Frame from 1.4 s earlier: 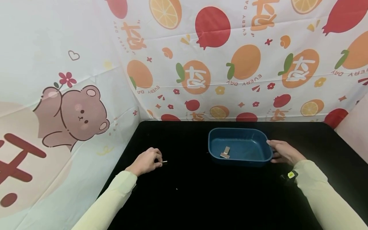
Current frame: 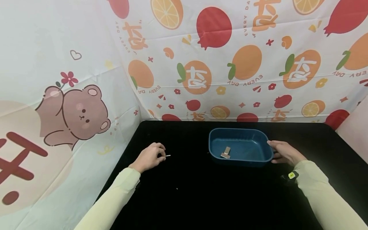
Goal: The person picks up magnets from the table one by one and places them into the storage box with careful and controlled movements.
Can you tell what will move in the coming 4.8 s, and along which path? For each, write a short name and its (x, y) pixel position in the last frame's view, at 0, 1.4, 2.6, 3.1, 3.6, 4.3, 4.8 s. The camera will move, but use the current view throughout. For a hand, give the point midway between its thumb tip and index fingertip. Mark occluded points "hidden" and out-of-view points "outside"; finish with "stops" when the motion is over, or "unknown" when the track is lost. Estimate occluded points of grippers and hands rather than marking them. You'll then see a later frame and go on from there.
small silver bar magnet: (167, 156) (173, 150) (182, 145) (195, 137) (203, 132) (213, 132) (214, 130)
left hand: (155, 159) (162, 154) (171, 148) (184, 140) (191, 135) (201, 133) (203, 130)

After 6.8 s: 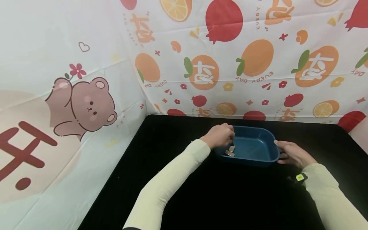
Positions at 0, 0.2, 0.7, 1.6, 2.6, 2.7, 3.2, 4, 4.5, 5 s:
blue plastic storage box: (246, 146) (246, 146) (246, 146) (246, 146) (246, 146) (246, 146) (247, 146) (242, 142) (235, 133) (232, 127)
left hand: (224, 142) (224, 143) (224, 144) (209, 138) (195, 147) (196, 148) (195, 151) (184, 149) (181, 150) (180, 151)
right hand: (266, 143) (265, 143) (266, 143) (265, 143) (265, 146) (265, 145) (265, 146) (259, 141) (251, 132) (247, 127)

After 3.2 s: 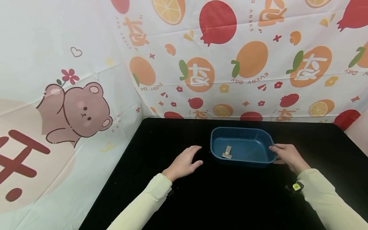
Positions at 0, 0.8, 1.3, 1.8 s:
blue plastic storage box: (244, 147) (239, 143) (232, 135) (228, 129)
left hand: (192, 154) (181, 152) (178, 153) (177, 154)
right hand: (262, 147) (256, 142) (248, 133) (244, 128)

